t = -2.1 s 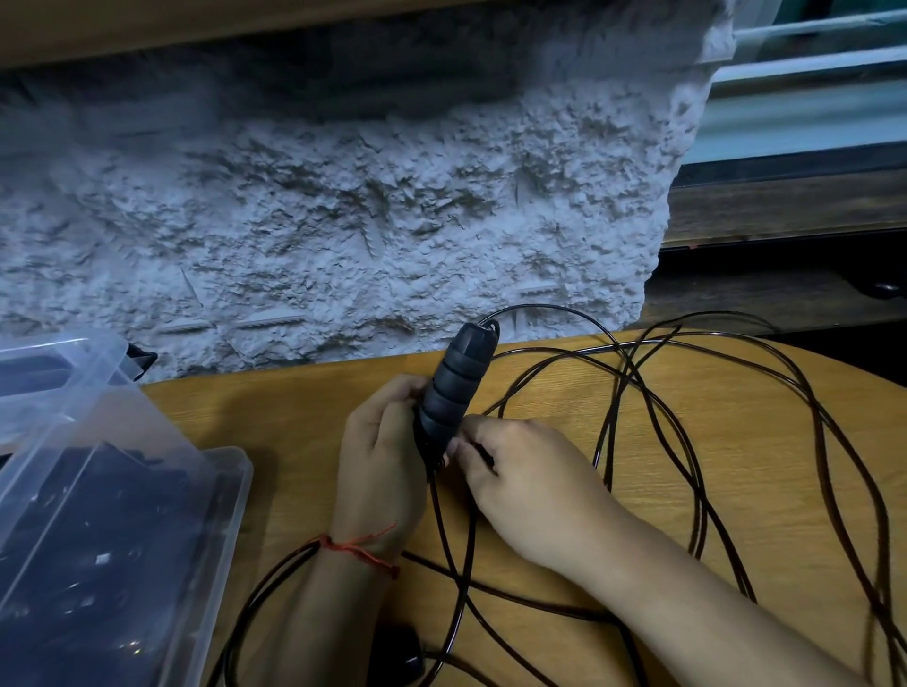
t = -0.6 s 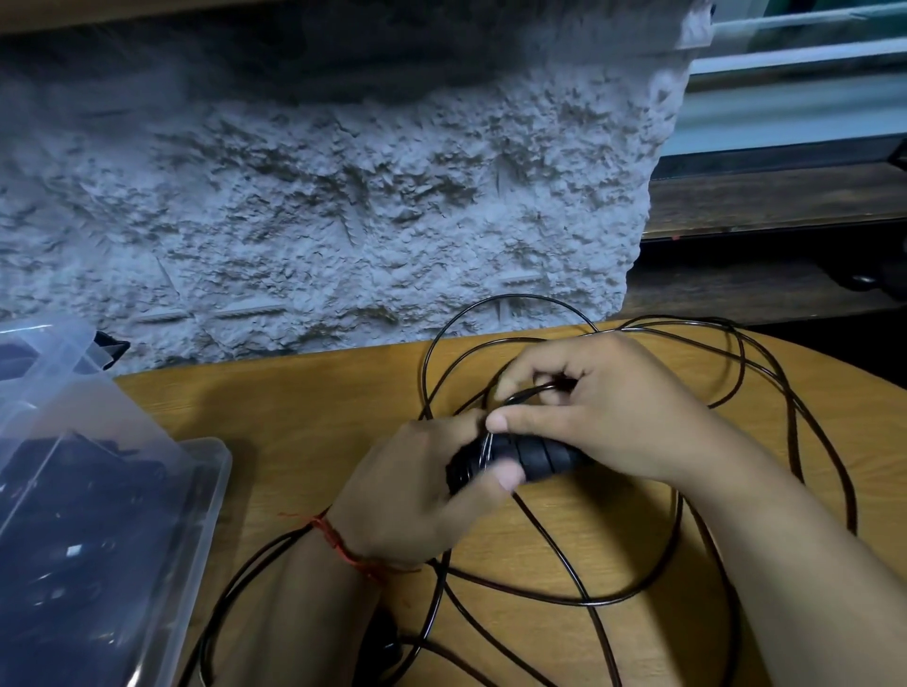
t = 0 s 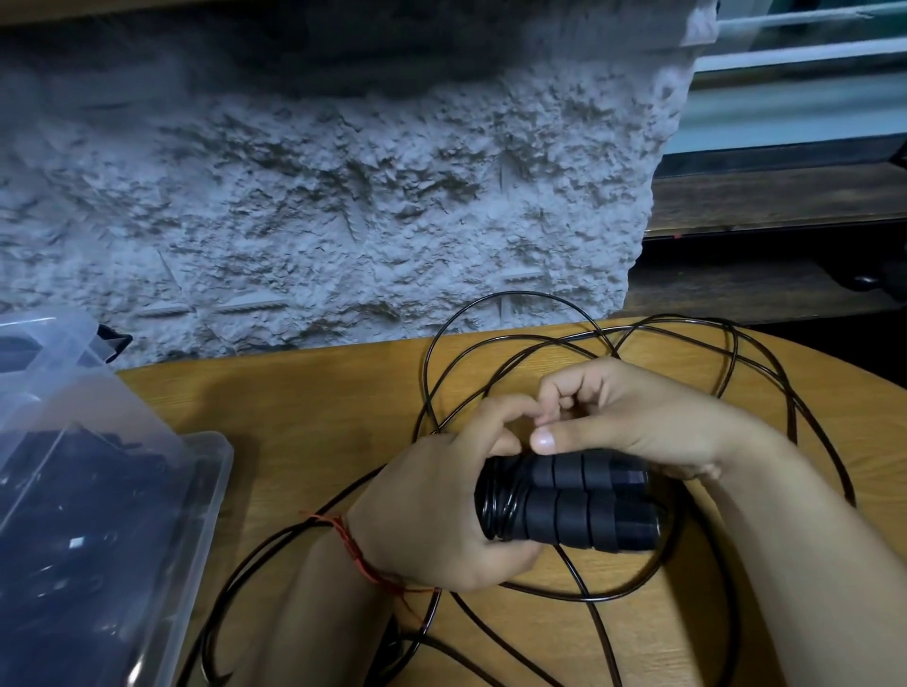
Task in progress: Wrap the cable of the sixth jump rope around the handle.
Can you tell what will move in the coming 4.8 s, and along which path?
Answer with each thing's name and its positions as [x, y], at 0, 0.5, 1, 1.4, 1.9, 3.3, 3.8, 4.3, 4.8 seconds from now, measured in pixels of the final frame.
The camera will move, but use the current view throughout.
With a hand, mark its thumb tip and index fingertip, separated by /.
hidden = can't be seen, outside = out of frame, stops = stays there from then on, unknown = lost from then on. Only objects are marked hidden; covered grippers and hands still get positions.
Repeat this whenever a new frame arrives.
black jump rope with foam handles: [514, 455] [517, 456] [406, 360] [398, 353] [418, 363] [523, 481] [535, 495] [461, 377] [412, 360]

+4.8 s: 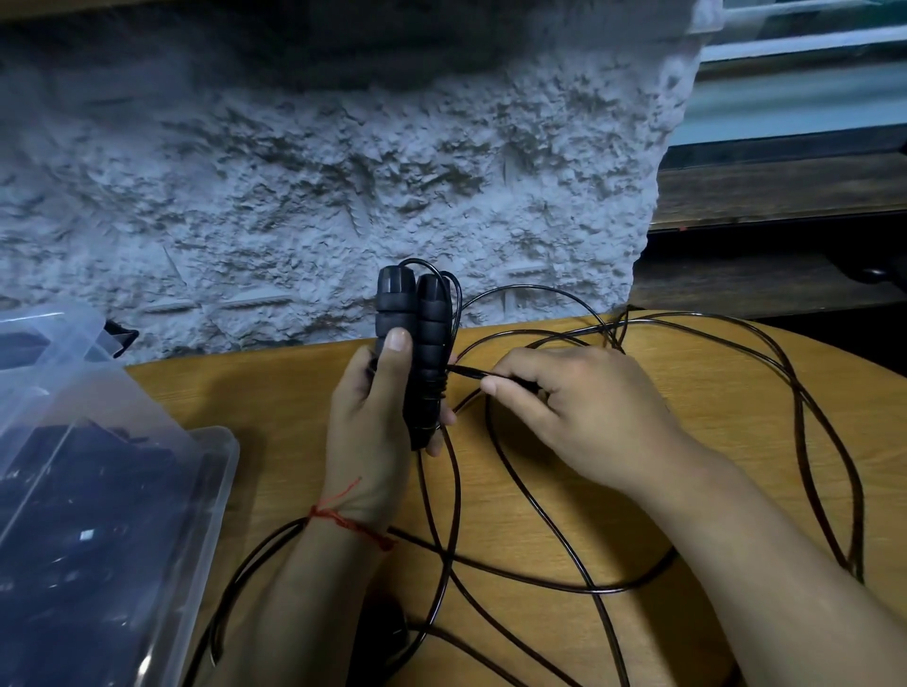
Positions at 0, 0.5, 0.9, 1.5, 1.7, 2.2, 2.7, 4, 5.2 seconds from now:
black jump rope with foam handles: [417, 354] [412, 344] [437, 362] [476, 408] [509, 442] [530, 467] [523, 453] [410, 356] [423, 370]
left hand: [395, 326]/[424, 349] [433, 344]/[422, 343] [464, 403]/[432, 345] [511, 425]/[500, 398] [532, 468]/[516, 427] [549, 500]/[528, 413] [539, 481]/[525, 398] [397, 334]/[423, 345] [453, 387]/[417, 365]
right hand: [490, 379]/[495, 389] [471, 381]/[486, 400] [466, 396]/[484, 413] [493, 377]/[498, 369] [503, 403]/[505, 381] [533, 420]/[544, 420] [526, 402]/[533, 412] [522, 361]/[521, 352] [459, 400]/[484, 420]

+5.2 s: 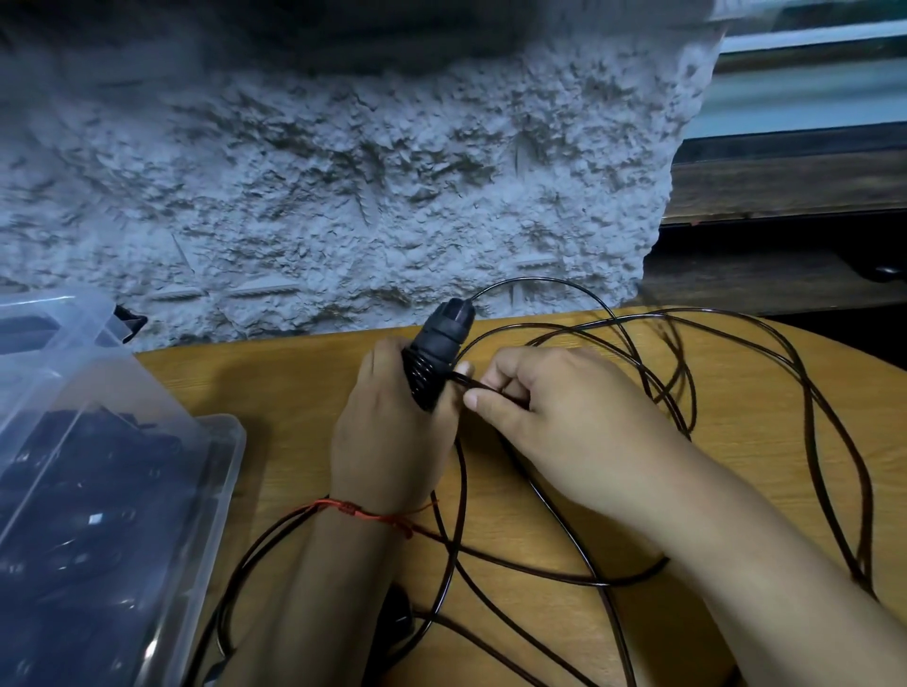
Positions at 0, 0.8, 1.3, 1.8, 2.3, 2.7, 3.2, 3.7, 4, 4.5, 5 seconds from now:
black jump rope with foam handles: [432, 360] [530, 433] [526, 418] [436, 353] [442, 346] [445, 345] [460, 371] [519, 432] [526, 442] [519, 405] [456, 360]
left hand: [463, 378]/[426, 355] [523, 414]/[520, 420] [479, 360]/[511, 374] [418, 325]/[467, 339] [452, 341]/[464, 344] [481, 375]/[448, 320] [484, 385]/[477, 361] [542, 438]/[515, 418] [540, 445]/[532, 396] [498, 378]/[524, 360] [421, 323]/[466, 352]
right hand: [469, 390]/[494, 411] [512, 393]/[525, 392] [518, 386]/[545, 389] [503, 370]/[510, 379] [512, 344]/[527, 382] [497, 368]/[518, 403] [487, 388]/[532, 406] [542, 384]/[543, 388] [549, 395]/[551, 403] [542, 378]/[539, 385] [538, 390]/[507, 393]

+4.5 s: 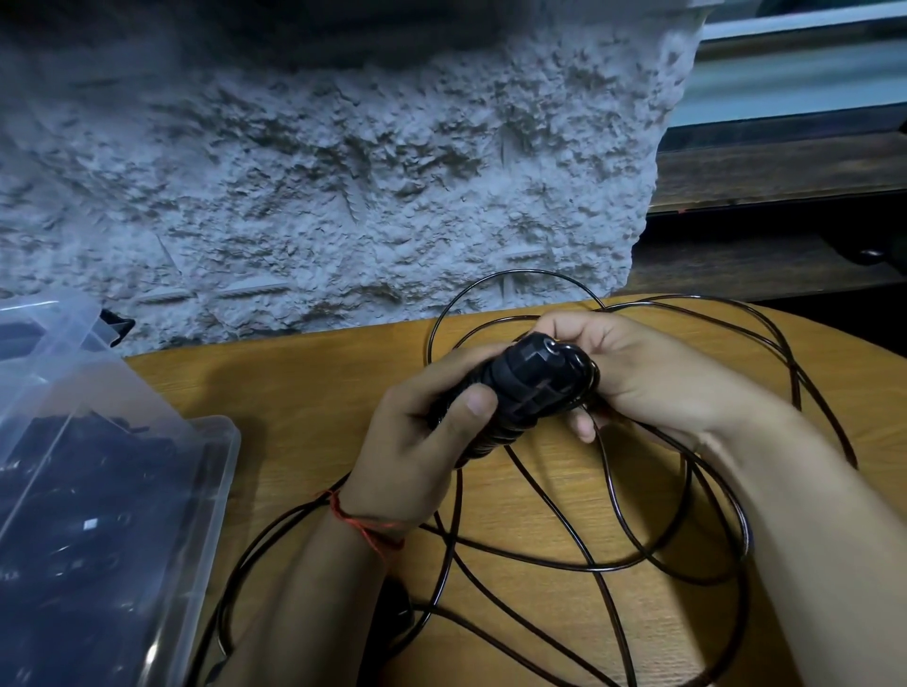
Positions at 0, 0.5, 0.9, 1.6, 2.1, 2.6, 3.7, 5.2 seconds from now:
black jump rope with foam handles: [510, 395] [447, 353] [430, 348] [396, 338] [464, 385] [517, 442] [534, 430] [530, 430]
left hand: [488, 369]/[514, 351] [411, 317]/[457, 345] [413, 323]/[436, 334] [396, 319]/[408, 327] [485, 359]/[488, 370] [526, 462]/[526, 444] [589, 453]/[504, 423] [489, 401]/[493, 386]
right hand: [533, 368]/[530, 375] [529, 381]/[499, 385] [485, 384]/[492, 408] [494, 315]/[511, 356] [494, 371]/[481, 340] [501, 349]/[503, 344] [531, 318]/[542, 329] [501, 400]/[510, 389]

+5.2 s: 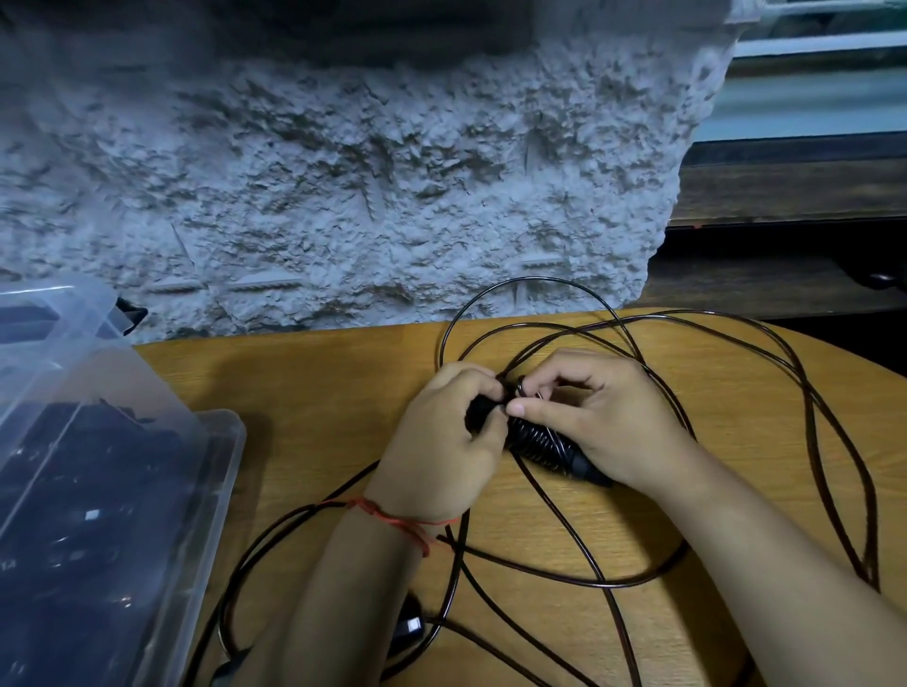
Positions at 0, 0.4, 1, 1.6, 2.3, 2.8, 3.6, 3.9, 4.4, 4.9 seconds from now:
left hand: [499, 410]/[503, 394] [503, 412]/[503, 406] [511, 417]/[500, 407] [513, 413]/[493, 421] [483, 403]/[495, 407] [494, 403]/[496, 403] [476, 426]/[502, 416] [488, 410]/[497, 410] [484, 415]/[488, 407] [490, 421]/[480, 422]
right hand: [513, 409]/[522, 398] [517, 422]/[537, 417] [518, 415]/[522, 409] [512, 414]/[526, 413] [513, 404]/[510, 411] [507, 425]/[500, 424] [517, 419]/[514, 404] [515, 418]/[512, 401] [508, 421]/[498, 407] [506, 462]/[488, 400]

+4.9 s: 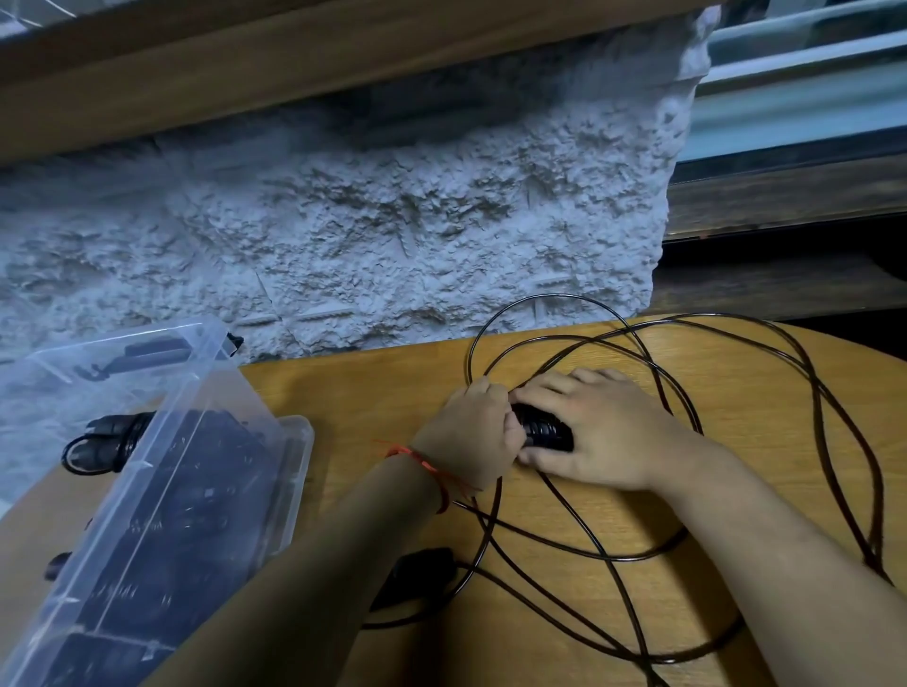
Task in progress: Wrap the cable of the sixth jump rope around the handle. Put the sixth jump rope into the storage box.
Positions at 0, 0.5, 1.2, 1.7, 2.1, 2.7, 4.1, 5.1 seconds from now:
black jump rope with foam handles: [546, 428] [555, 403] [539, 396] [528, 400] [518, 411] [524, 425] [526, 407] [398, 354]
left hand: [510, 416]/[502, 418] [487, 412]/[490, 421] [469, 364]/[480, 375] [478, 364]/[488, 370] [477, 366]/[484, 380] [499, 369]/[511, 401] [460, 364]/[479, 358] [351, 313]/[398, 313]
right hand: [520, 446]/[508, 398] [533, 404]/[538, 382] [515, 398]/[517, 366] [502, 398]/[510, 379] [519, 392]/[506, 376] [517, 412]/[498, 357] [539, 352]/[499, 364] [434, 181]/[368, 272]

